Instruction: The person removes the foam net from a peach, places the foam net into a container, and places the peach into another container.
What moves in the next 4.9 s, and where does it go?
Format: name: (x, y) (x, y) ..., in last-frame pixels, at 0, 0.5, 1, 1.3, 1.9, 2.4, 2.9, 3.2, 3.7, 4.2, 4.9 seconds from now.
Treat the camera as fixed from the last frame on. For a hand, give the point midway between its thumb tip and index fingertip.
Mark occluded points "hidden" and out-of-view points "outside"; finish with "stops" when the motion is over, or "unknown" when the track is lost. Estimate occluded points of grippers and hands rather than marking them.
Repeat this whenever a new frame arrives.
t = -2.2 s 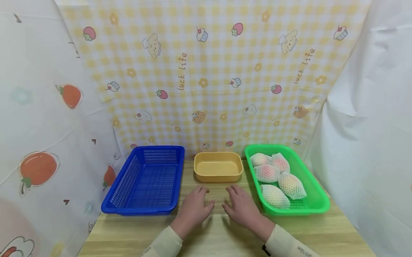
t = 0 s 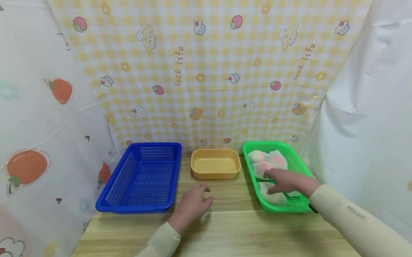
pale yellow peach: (274, 196) (274, 196) (273, 194) (273, 194) (274, 194) (271, 183) (259, 179) (244, 184) (230, 188) (221, 194) (216, 201)
white foam net: (274, 196) (274, 196) (273, 195) (273, 195) (274, 194) (270, 183) (258, 179) (243, 184) (229, 188) (220, 194) (215, 200)
right hand: (264, 188) (264, 190) (264, 197) (265, 198) (264, 193) (266, 184) (253, 181) (239, 187) (226, 192) (217, 197) (212, 203)

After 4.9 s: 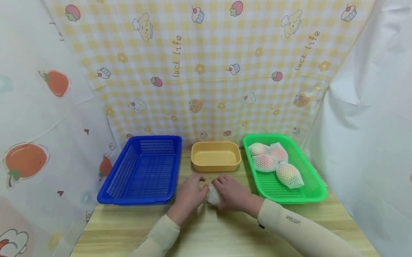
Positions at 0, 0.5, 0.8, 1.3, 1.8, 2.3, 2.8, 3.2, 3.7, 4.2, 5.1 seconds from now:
pale yellow peach: (215, 194) (214, 195) (213, 194) (216, 188) (217, 189) (217, 188) (217, 189) (216, 188) (217, 185) (220, 184) (221, 185)
white foam net: (214, 194) (214, 195) (213, 194) (216, 188) (219, 189) (219, 188) (217, 189) (217, 188) (217, 185) stops
right hand: (212, 197) (210, 197) (209, 196) (214, 188) (225, 179) (220, 183) (215, 189) (214, 189) (217, 186) stops

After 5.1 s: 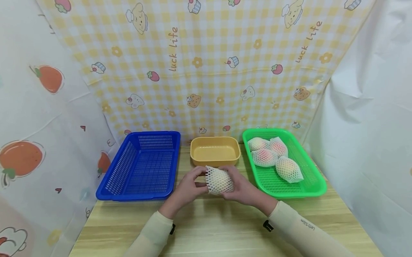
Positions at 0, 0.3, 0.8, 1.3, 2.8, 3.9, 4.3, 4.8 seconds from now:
pale yellow peach: (220, 181) (219, 181) (216, 182) (213, 181) (205, 176) stops
white foam net: (219, 181) (218, 181) (216, 182) (216, 180) (219, 175) (218, 151) (215, 144) (206, 137)
left hand: (209, 181) (210, 181) (209, 182) (207, 182) (206, 176) (203, 175) stops
right hand: (217, 183) (216, 184) (212, 186) (213, 184) (222, 180) (223, 150) (219, 143) (209, 137)

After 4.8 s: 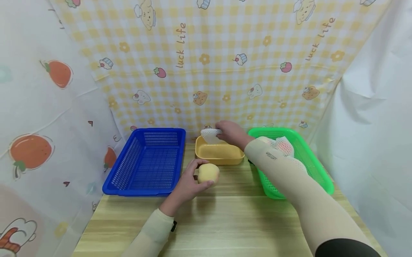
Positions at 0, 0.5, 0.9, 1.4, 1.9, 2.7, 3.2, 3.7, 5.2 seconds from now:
white foam net: (212, 136) (207, 133) (204, 140) (206, 149) (207, 150) (213, 152) stops
right hand: (215, 135) (211, 133) (208, 138) (210, 150) (210, 155) (210, 154) (212, 145) (219, 153) (226, 170)

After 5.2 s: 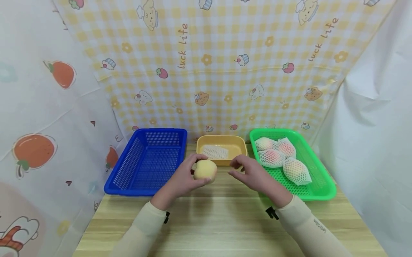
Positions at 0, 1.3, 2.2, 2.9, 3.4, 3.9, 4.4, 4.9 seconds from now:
pale yellow peach: (205, 170) (176, 150) (155, 140) (152, 144) stops
left hand: (207, 169) (176, 148) (154, 137) (149, 141) (148, 142) (148, 142) (148, 142) (164, 131)
right hand: (227, 171) (228, 175) (229, 179) (229, 184) (230, 185) (230, 187) stops

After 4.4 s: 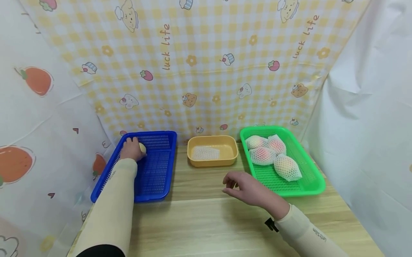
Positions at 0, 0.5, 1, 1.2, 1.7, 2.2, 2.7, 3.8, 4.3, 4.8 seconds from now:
left hand: (137, 146) (152, 134) (175, 147) (191, 160) (204, 178) (207, 191) stops
right hand: (222, 190) (221, 190) (221, 190) (221, 190) (221, 191) (221, 191) (222, 191) (256, 166) (275, 158) (278, 156)

